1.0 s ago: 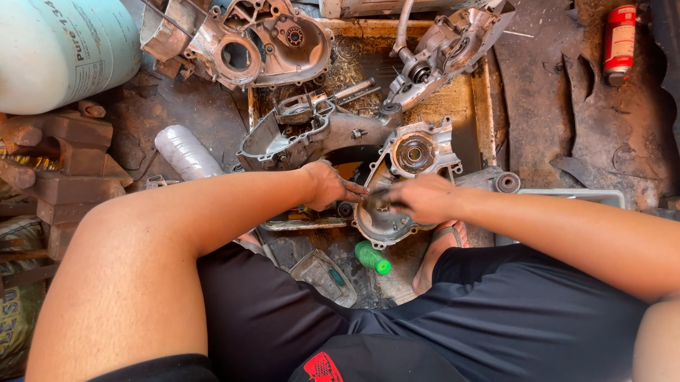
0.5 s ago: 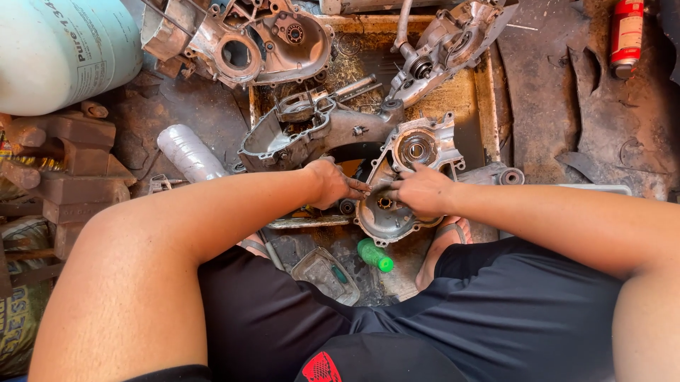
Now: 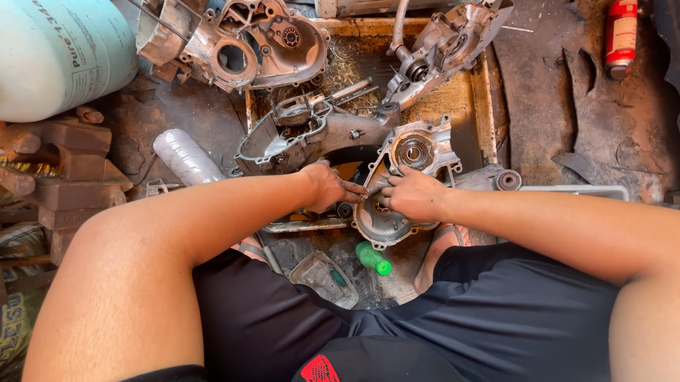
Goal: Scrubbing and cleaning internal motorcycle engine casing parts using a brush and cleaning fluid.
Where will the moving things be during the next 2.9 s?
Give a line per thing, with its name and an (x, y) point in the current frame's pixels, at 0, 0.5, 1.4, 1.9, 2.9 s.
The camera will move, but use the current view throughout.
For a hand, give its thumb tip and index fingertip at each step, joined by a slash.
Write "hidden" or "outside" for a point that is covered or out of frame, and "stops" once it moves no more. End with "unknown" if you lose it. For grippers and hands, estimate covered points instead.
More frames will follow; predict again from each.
small dark scrubbing brush: (378, 194) (380, 193) (387, 205) (394, 208) (394, 209)
right hand: (403, 216)/(395, 204) (401, 214)/(396, 206) (392, 219)/(395, 211) (398, 218)/(403, 211) (405, 211)/(415, 214)

